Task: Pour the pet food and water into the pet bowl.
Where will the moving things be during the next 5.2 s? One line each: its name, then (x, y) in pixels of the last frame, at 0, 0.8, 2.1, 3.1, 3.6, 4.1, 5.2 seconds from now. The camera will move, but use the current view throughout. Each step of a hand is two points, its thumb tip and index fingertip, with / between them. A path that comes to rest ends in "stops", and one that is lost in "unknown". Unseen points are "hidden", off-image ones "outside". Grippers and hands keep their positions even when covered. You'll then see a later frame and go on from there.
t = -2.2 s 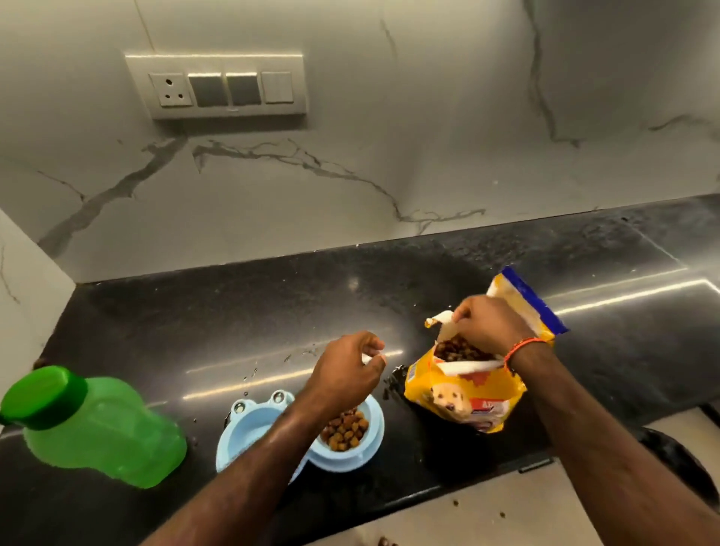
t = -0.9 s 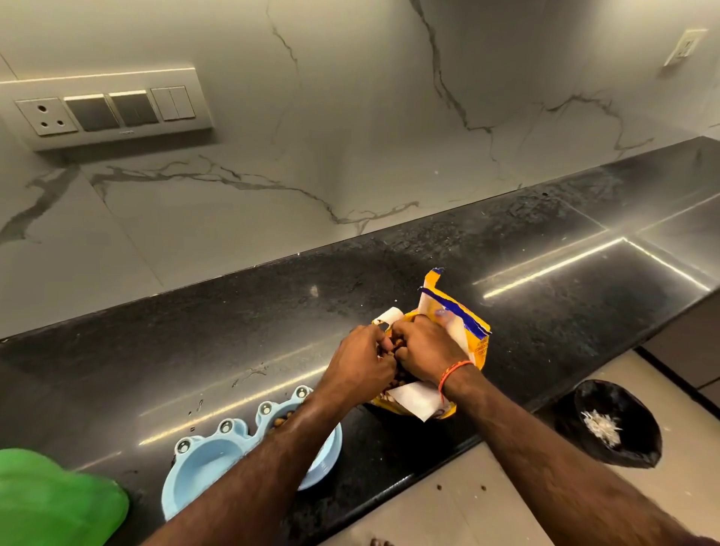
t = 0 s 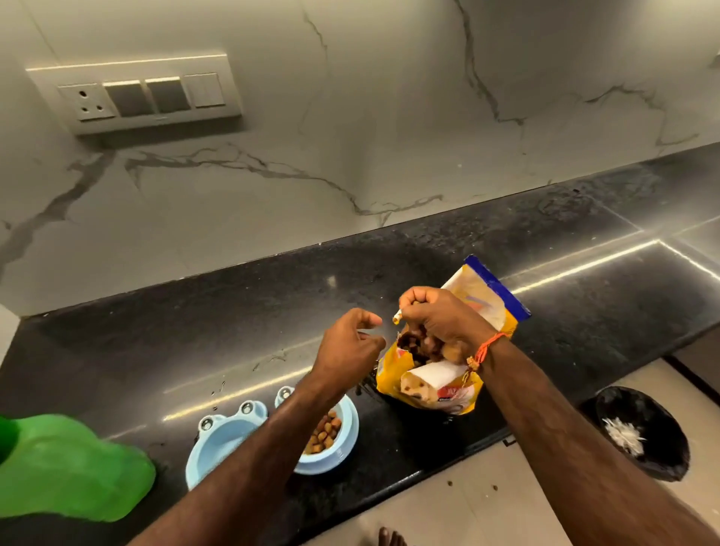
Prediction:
green plastic water bottle: (70, 471) (70, 471) (70, 471) (60, 487) (62, 482) (83, 485) (140, 461)
green bottle cap: (6, 437) (6, 437) hidden (19, 400) (31, 413) (48, 411) (72, 385)
left hand: (377, 339)/(378, 325) (277, 431)/(293, 424) outside outside outside outside (12, 465)/(6, 374)
right hand: (405, 318)/(403, 315) (298, 421)/(283, 416) (26, 492)/(28, 383) outside outside outside (19, 544)/(21, 433)

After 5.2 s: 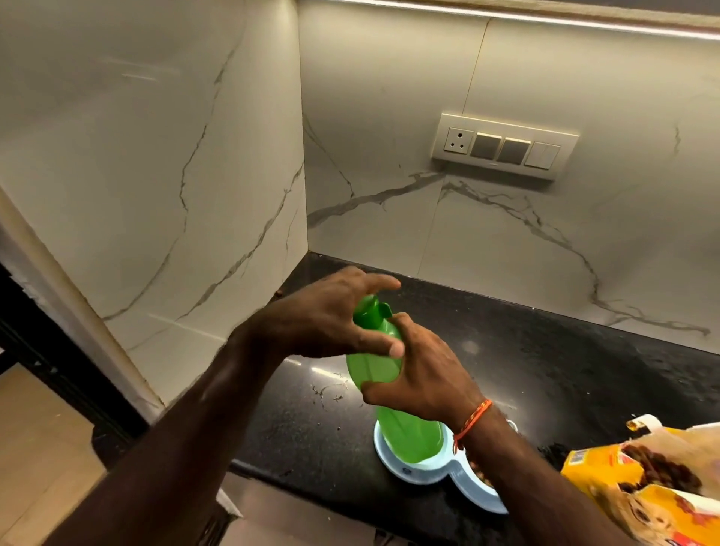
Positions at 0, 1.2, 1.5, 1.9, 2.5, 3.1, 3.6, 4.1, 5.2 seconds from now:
green plastic water bottle: (394, 388) (518, 498) (523, 513) (532, 524) (543, 536) (557, 545) outside (579, 545) (582, 545)
green bottle cap: (372, 312) (401, 332) (405, 335) (402, 341) (398, 346) (399, 353) (397, 357) stops
left hand: (398, 342)/(394, 288) (426, 338)/(410, 326) (428, 341)/(411, 331) (426, 347)/(410, 339) (424, 353)/(408, 345) (424, 360)/(408, 350) (423, 366)/(407, 354) stops
right hand: (359, 388)/(375, 325) (462, 461)/(469, 404) (462, 476)/(473, 408) (466, 485)/(475, 412) (470, 496)/(474, 422) (478, 501)/(481, 423) (491, 503)/(493, 420) (494, 504)/(496, 423) (494, 498)/(500, 427)

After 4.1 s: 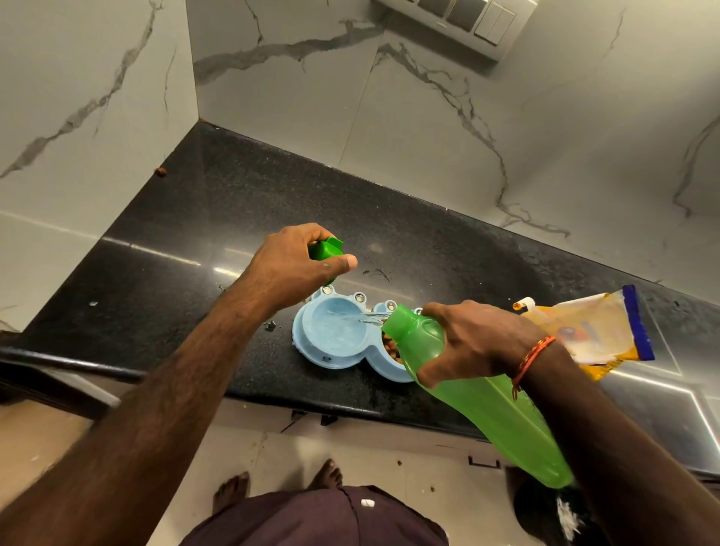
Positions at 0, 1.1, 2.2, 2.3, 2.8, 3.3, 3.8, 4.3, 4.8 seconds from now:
green plastic water bottle: (481, 401) (485, 400) (318, 297) (303, 299) (282, 265) (269, 276) (246, 272) (233, 266) (248, 264)
green bottle cap: (327, 249) (323, 250) (314, 176) (291, 191) (275, 175) (277, 172) (262, 178) (254, 196) (244, 196)
left hand: (356, 257)/(336, 246) (352, 257)/(332, 247) (342, 205)/(340, 170) (298, 216)/(320, 207) (276, 205)/(326, 170) (313, 205)/(314, 146) (299, 205)/(280, 163) (278, 221)/(278, 166) (339, 208)/(320, 145)
right hand: (416, 379)/(418, 311) (417, 374)/(422, 313) (282, 272)/(315, 202) (267, 272)/(297, 198) (245, 245)/(282, 156) (243, 257)/(276, 179) (222, 261)/(256, 195) (210, 264)/(249, 194) (360, 282)/(396, 221)

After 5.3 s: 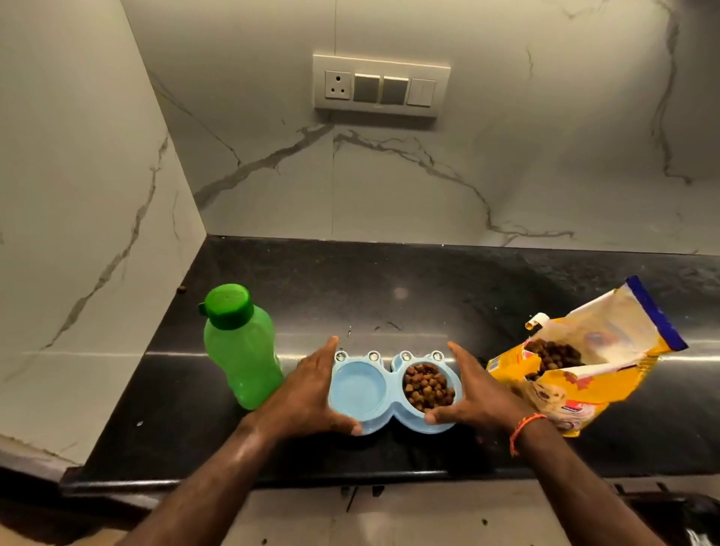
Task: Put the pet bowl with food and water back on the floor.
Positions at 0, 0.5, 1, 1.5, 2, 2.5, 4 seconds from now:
light blue double pet bowl: (394, 392) (400, 389) (402, 385) (403, 374) (373, 398) outside hidden
left hand: (364, 427)/(335, 333) (377, 433)/(336, 344) (378, 427)/(328, 344) (377, 418)/(318, 334) (355, 456)/(255, 373) outside unknown
right hand: (424, 418)/(448, 343) (417, 427)/(437, 346) (424, 421)/(436, 358) (425, 407)/(437, 342) (404, 419)/(401, 337) (289, 524)/(263, 413) outside

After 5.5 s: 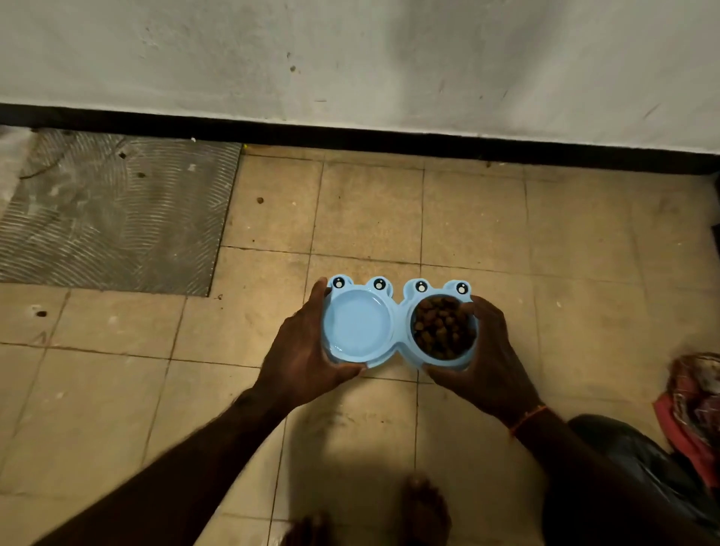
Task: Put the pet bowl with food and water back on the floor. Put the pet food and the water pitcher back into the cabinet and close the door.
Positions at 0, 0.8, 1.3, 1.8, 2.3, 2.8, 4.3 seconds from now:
left hand: (372, 370)/(330, 282) (365, 346)/(346, 298) (387, 331)/(350, 269) unknown
right hand: (425, 371)/(459, 305) (403, 349)/(426, 313) (408, 340)/(443, 287) unknown

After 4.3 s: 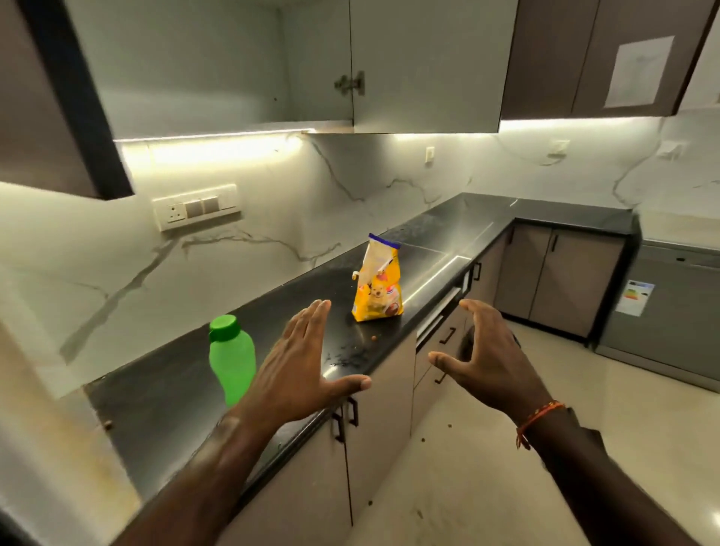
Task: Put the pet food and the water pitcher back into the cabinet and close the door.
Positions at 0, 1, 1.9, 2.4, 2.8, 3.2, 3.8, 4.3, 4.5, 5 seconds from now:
yellow Pedigree dog food bag: (378, 281) (378, 281) (373, 273) (351, 216) (340, 126) (322, 58) (292, 81) (294, 79) (301, 78) (309, 99)
left hand: (373, 379)/(326, 293) (383, 289)/(351, 257) (384, 296)/(366, 288) (360, 246)/(340, 226) (346, 161)/(319, 142) (327, 93)/(305, 74) (295, 101)/(277, 85) (284, 106)/(249, 75) (288, 106)/(252, 70) (253, 170)/(211, 150)
right hand: (429, 358)/(462, 299) (402, 284)/(413, 252) (386, 292)/(380, 274) (369, 243)/(359, 221) (360, 154)/(346, 134) (329, 90)/(325, 65) (297, 98)/(293, 91) (298, 108)/(296, 87) (297, 105)/(290, 84) (271, 170)/(267, 142)

